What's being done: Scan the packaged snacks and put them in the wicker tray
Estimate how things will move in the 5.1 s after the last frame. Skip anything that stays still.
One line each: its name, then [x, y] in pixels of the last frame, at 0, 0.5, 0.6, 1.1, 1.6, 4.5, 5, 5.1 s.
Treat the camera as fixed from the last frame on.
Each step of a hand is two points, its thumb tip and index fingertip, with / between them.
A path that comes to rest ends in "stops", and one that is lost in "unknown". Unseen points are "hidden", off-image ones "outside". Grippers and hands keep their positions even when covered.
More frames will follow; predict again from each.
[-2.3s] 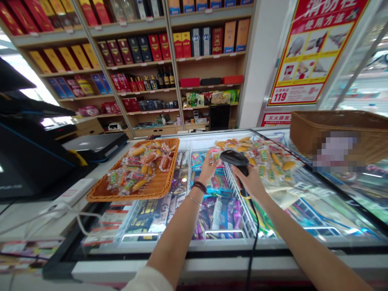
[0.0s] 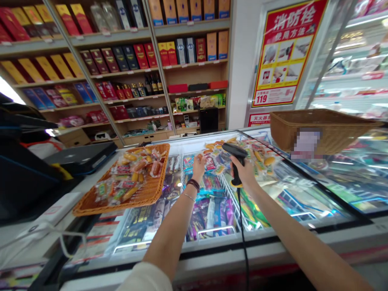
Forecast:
black handheld barcode scanner: [236, 155] [219, 159] [219, 160] [218, 161] [215, 163] [275, 155] [233, 156] [231, 155]
wrapped reddish-brown snack: [203, 158] [194, 161] [194, 161] [194, 160] [193, 161] hidden hidden hidden
wrapped yellow snack with green label: hidden hidden hidden hidden hidden [230, 167] [221, 172] [220, 170]
left hand: [205, 156]/[202, 159] [189, 150]/[193, 156] [190, 152]/[194, 156] [196, 155]/[193, 155] [191, 152]/[192, 155] [234, 163]/[228, 159] [227, 174]/[218, 174] [228, 172]/[218, 173]
right hand: [230, 156]/[234, 165] [213, 161]/[218, 170] [214, 162]/[219, 170] [212, 164]/[218, 173] [211, 169]/[217, 175] [266, 154]/[269, 160] [227, 156]/[230, 164] [225, 155]/[228, 163]

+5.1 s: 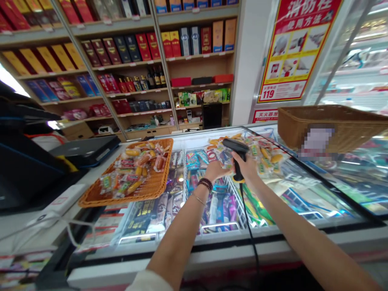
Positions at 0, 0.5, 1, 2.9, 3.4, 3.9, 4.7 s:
black handheld barcode scanner: [237, 151] [230, 154] [220, 157] [245, 139] [260, 146] [245, 152] [221, 163]
wrapped yellow snack with green label: [225, 166] [203, 157] [197, 157] hidden hidden hidden hidden
small wrapped yellow snack: hidden hidden hidden hidden [214, 142] [206, 154] [191, 156]
left hand: [232, 168]/[223, 169] [208, 156]/[201, 154] [205, 156]/[200, 150] [201, 144]/[201, 140] [224, 150]/[224, 148] [214, 154]/[209, 157] [194, 152]/[193, 152]
right hand: [231, 151]/[234, 159] [224, 154]/[229, 161] [215, 162]/[222, 171] [237, 141]/[239, 146] [254, 144]/[255, 154] [239, 152]/[241, 162] [218, 170]/[226, 178]

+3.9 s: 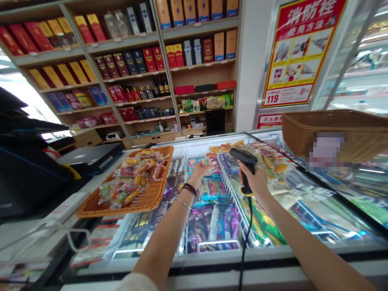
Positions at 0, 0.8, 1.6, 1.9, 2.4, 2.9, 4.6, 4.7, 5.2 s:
black handheld barcode scanner: [245, 162] [220, 173] [219, 174] [220, 174] [219, 175] [218, 175] [245, 157] [269, 153] [302, 170]
small wrapped yellow snack: [206, 162] [191, 165] [194, 168] [194, 167] [194, 166] [196, 166] hidden hidden hidden
left hand: [214, 163]/[209, 166] [193, 160]/[192, 161] [193, 161]/[192, 160] [192, 161]/[192, 160] [199, 164]/[198, 166] [200, 165]/[199, 165] [186, 155]/[184, 151] [213, 158]/[212, 154] [248, 172]/[247, 161]
right hand: [238, 162]/[242, 173] [216, 181]/[226, 190] [216, 183]/[226, 191] [216, 182]/[227, 190] [217, 183]/[227, 191] [216, 182]/[226, 190] [239, 159]/[242, 166] [259, 154]/[263, 163] [290, 170]/[295, 179]

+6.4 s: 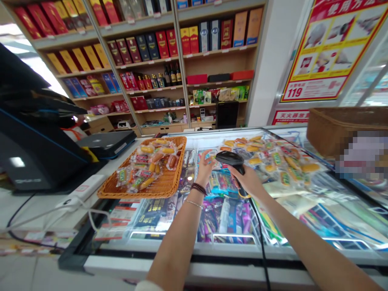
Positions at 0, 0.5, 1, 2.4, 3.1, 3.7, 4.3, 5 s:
black handheld barcode scanner: [232, 161] [233, 160] [202, 148] [282, 159] [237, 164] [238, 165] [237, 165] [207, 146]
wrapped snack with green label: [210, 158] [210, 157] [157, 148] hidden hidden hidden hidden hidden
wrapped reddish-brown snack: hidden hidden hidden hidden [214, 154] [211, 153] [212, 153] [171, 147]
left hand: [219, 160]/[211, 151] [218, 159]/[211, 151] [162, 148]/[152, 142] unknown
right hand: [227, 166]/[235, 176] [228, 164]/[235, 175] [195, 150]/[201, 157] [272, 156]/[278, 165] [234, 170]/[240, 178] [236, 172]/[243, 180] [235, 173]/[242, 180] [200, 148]/[207, 156]

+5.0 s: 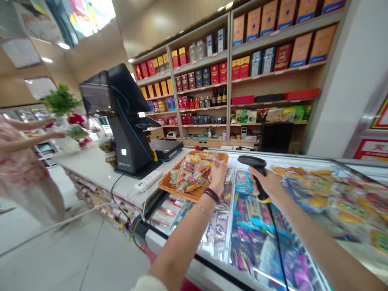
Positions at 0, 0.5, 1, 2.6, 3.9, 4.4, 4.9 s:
black handheld barcode scanner: [255, 167] [272, 170] [360, 197] [309, 200] [260, 167] [366, 198] [353, 194]
wrapped brown snack: hidden hidden [280, 170] [272, 181] [215, 161] hidden hidden
left hand: [227, 162]/[222, 160] [247, 168]/[245, 160] [283, 181]/[287, 176] [272, 176]/[269, 176] [217, 157]/[216, 153] [289, 178]/[296, 173] [284, 178]/[286, 179]
right hand: [247, 168]/[254, 178] [263, 169]/[269, 179] [347, 190]/[351, 205] [304, 206]/[319, 223] [252, 166]/[255, 171] [353, 190]/[356, 203] [339, 189]/[345, 202]

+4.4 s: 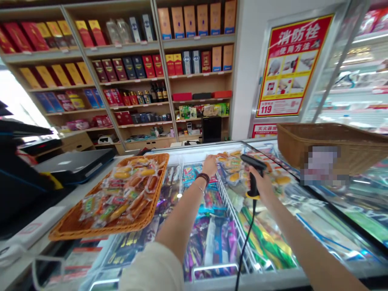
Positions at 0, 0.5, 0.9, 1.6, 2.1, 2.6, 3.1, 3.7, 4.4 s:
black handheld barcode scanner: [253, 168] [248, 168] [237, 173] [222, 179] [222, 181] [221, 180] [194, 168] [240, 167] [251, 171]
small wrapped yellow snack: hidden [212, 158] [199, 170] [194, 170] [194, 171] [194, 171] hidden hidden hidden
left hand: [217, 165]/[221, 159] [215, 165]/[217, 166] [202, 167]/[201, 174] [197, 166]/[198, 169] stops
right hand: [247, 165]/[250, 173] [241, 166]/[246, 174] [230, 173]/[236, 183] [219, 186]/[228, 194] [220, 188]/[228, 195] [219, 187]/[228, 195] [187, 170]/[194, 177] [231, 166]/[237, 174] [244, 169]/[248, 180]

